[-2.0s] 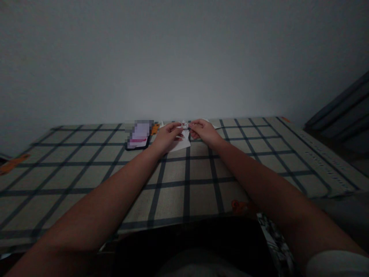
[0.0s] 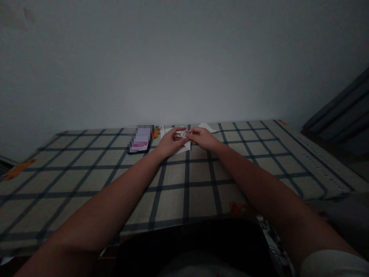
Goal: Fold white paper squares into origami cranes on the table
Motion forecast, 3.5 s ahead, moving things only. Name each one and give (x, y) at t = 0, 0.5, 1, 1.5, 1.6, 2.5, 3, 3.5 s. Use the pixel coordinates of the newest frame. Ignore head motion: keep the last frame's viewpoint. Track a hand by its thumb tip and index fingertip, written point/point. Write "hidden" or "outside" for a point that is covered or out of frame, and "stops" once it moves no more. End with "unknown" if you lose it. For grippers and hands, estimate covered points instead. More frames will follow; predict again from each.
small white origami crane: (185, 135) (216, 121) (216, 127) (219, 125) stops
white paper square: (183, 147) (183, 147) (183, 147) (176, 139) (172, 140) (174, 137) (183, 108) (164, 130)
left hand: (189, 140)/(186, 130) (189, 141)/(188, 135) (189, 143)/(190, 138) (168, 135)/(170, 130) (166, 137)/(168, 130) (161, 138)/(167, 135) (167, 136)/(170, 134) (161, 127)/(164, 125)
right hand: (186, 135)/(186, 137) (219, 116)/(220, 119) (217, 124)/(220, 124) (186, 133)/(187, 132) (178, 149)/(175, 139) (184, 143)/(186, 145) (199, 109)/(195, 110) (177, 144)/(179, 144)

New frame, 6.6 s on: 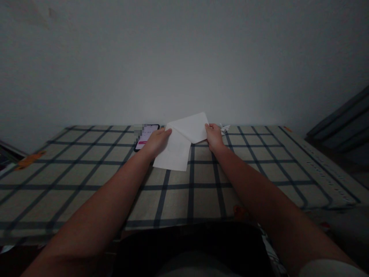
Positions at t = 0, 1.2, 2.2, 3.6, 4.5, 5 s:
white paper square: (191, 127) (187, 153) (179, 158) (186, 146) (203, 142) (205, 120)
white paper square: (174, 153) (173, 160) hidden (171, 155) (172, 158) (158, 135)
left hand: (172, 131)/(174, 134) (179, 134)/(181, 133) (180, 135)/(178, 132) (168, 128)/(165, 127) (174, 129)/(169, 135) (147, 118)/(147, 126)
right hand: (206, 124)/(205, 126) (180, 132)/(180, 134) (179, 139)/(184, 143) (183, 137)/(184, 139) (197, 130)/(197, 133) (212, 119)/(210, 122)

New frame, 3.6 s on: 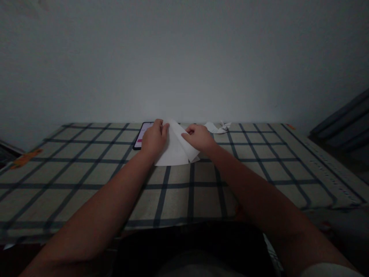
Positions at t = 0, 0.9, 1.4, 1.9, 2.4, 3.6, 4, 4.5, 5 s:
white paper square: (186, 144) (203, 140) (205, 117) (191, 124) (188, 125) (171, 126) (171, 126) (172, 124) (177, 123)
white paper square: (170, 154) (172, 157) (156, 133) (178, 148) stops
left hand: (167, 125)/(165, 125) (174, 126)/(168, 132) (146, 115)/(146, 123) (168, 128)/(159, 117) (166, 125)/(160, 113) (168, 129)/(171, 123) (166, 126)/(173, 122) (164, 124)/(172, 120) (175, 126)/(179, 124)
right hand: (183, 135)/(184, 137) (198, 128)/(197, 131) (213, 116)/(210, 119) (202, 117)/(202, 123) (199, 119)/(198, 123) (188, 142)/(179, 133) (183, 149)/(174, 131) (183, 141)/(178, 139) (186, 133)/(184, 134)

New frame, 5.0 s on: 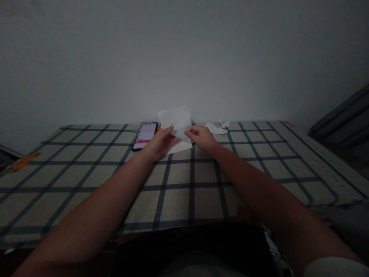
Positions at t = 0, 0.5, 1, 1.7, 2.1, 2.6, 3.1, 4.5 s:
white paper strip: (214, 129) (214, 129) (214, 129) (210, 126) (204, 127) (201, 126) (201, 127) hidden
right hand: (185, 132)/(184, 134) (184, 130)/(187, 132) (186, 129)/(188, 130) (200, 137)/(203, 134) (191, 136)/(191, 132) (197, 135)/(197, 135) (197, 137)/(198, 136) (184, 132)/(185, 134)

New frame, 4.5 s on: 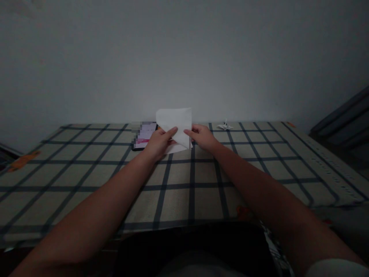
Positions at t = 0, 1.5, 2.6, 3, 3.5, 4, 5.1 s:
left hand: (178, 129)/(178, 128) (181, 133)/(180, 128) (179, 131)/(177, 127) (179, 133)/(177, 128) (179, 134)/(177, 129) (179, 134)/(178, 129) (174, 126)/(172, 131)
right hand: (184, 131)/(185, 134) (185, 130)/(189, 141) (185, 132)/(189, 141) (184, 131)/(187, 136) (184, 131)/(187, 138) (185, 131)/(187, 135) (189, 128)/(191, 133)

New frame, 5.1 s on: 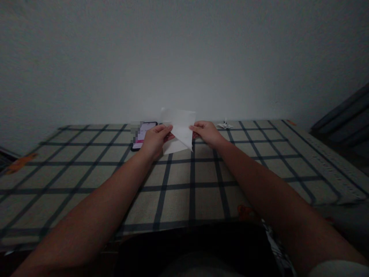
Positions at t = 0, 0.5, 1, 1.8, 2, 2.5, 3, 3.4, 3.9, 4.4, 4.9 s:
white paper square: (180, 125) (179, 126) (182, 123) (177, 122) (178, 122) (178, 119) (176, 120) (179, 119) (181, 117) (182, 115) (186, 113)
left hand: (173, 126)/(171, 130) (165, 122)/(166, 126) (179, 130)/(180, 133) (179, 132)/(178, 136) (181, 132)/(181, 137) (184, 137)/(183, 143) (183, 137)/(181, 142) (184, 140)/(186, 142) (185, 139)/(186, 142) (185, 140)/(182, 143) (185, 141)/(183, 143)

